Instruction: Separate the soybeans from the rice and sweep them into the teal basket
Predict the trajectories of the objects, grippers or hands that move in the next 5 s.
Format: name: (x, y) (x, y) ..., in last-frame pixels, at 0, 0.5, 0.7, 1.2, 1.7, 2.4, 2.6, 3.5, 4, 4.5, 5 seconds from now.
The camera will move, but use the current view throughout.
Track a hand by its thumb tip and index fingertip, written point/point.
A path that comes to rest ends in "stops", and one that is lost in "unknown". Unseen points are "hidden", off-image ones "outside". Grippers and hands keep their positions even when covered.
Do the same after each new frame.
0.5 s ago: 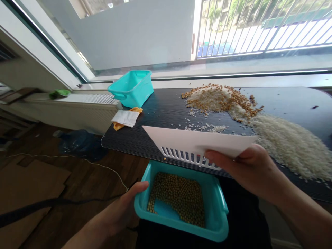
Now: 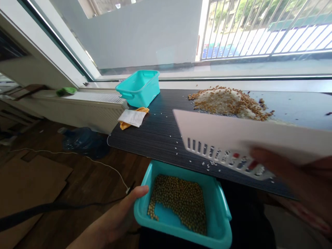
teal basket with soybeans: (182, 204) (228, 222) (224, 221) (225, 220) (224, 219) (218, 216) (216, 214) (199, 212) (200, 213) (201, 213) (198, 211)
white slotted plastic scraper: (264, 151) (323, 152) (304, 151) (294, 151) (284, 151) (262, 152) (257, 158) (231, 158) (239, 156) (249, 158) (244, 160)
left hand: (149, 183)/(165, 190) (185, 197)/(199, 203) (185, 199)/(200, 204) (183, 195)/(200, 204) (183, 194)/(199, 197) (179, 191)/(193, 196) (178, 190)/(194, 196) (163, 187)/(180, 195) (164, 187)/(179, 198) (164, 186)/(180, 197) (162, 185)/(178, 188)

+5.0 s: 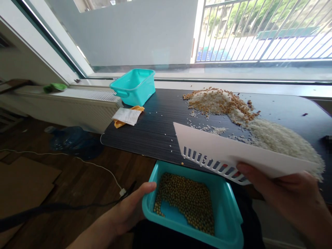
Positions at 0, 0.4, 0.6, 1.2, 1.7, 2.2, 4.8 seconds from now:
white slotted plastic scraper: (232, 155) (208, 154) (176, 141) (223, 137) (281, 137) (194, 126) (255, 103)
left hand: (156, 181)/(172, 185) (158, 182)/(174, 187) (158, 182)/(172, 186) (159, 182)/(172, 189) (164, 183)/(175, 189) (162, 182)/(173, 189) unknown
right hand: (236, 164)/(233, 162) (210, 165)/(203, 159) (185, 156)/(178, 144) (225, 150)/(221, 153) (279, 148)/(280, 157) (200, 137)/(196, 138) (262, 110)/(263, 119)

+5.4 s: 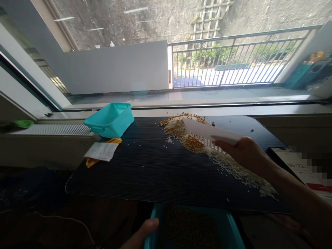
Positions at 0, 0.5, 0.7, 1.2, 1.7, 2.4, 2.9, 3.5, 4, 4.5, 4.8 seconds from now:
teal basket with soybeans: (193, 228) (193, 231) (194, 233) (200, 246) (199, 247) (173, 242) (187, 243) (187, 245) (191, 246) (191, 248) (185, 247)
white slotted plastic scraper: (209, 135) (205, 145) (204, 147) (213, 162) (227, 183) (178, 194) (221, 156) (220, 161) (222, 170) (225, 183) (203, 186)
left hand: (158, 218)/(174, 208) (157, 218)/(174, 208) (155, 220)/(173, 210) (158, 220)/(177, 225) (157, 217)/(173, 226) (135, 218)/(153, 223) (147, 217)/(163, 231) (148, 216)/(167, 229) (150, 220)/(167, 230) (150, 217)/(168, 227) (144, 220)/(163, 225)
right hand: (215, 142)/(222, 151) (210, 152)/(215, 156) (209, 155)/(211, 157) unknown

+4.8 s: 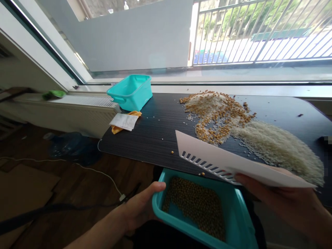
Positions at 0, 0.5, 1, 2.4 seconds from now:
teal basket with soybeans: (200, 210) (179, 204) (193, 208) (208, 207)
white slotted plastic scraper: (231, 163) (206, 152) hidden (239, 132)
left hand: (164, 182)/(179, 189) (148, 179)/(162, 186) (158, 186)/(175, 194) (165, 206)/(180, 188)
right hand: (233, 176)/(226, 170) (213, 161)/(210, 161) unknown

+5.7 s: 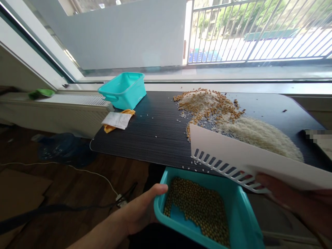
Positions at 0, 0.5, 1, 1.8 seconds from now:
white slotted plastic scraper: (249, 162) (258, 156) (267, 151) (239, 128)

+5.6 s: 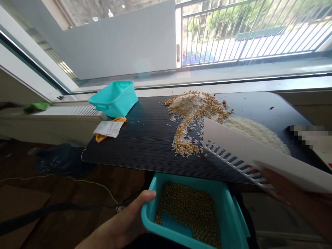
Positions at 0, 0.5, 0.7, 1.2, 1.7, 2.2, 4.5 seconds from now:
teal basket with soybeans: (193, 212) (198, 214) (198, 213) (188, 211) (188, 210) (189, 210) (162, 202)
white slotted plastic scraper: hidden hidden hidden (231, 157) (237, 155) (220, 162) hidden
left hand: (155, 189)/(171, 198) (159, 189)/(176, 197) (159, 190)/(175, 198) (152, 187)/(166, 197) (152, 188)/(167, 198) (152, 187)/(169, 194) (127, 190)/(148, 192)

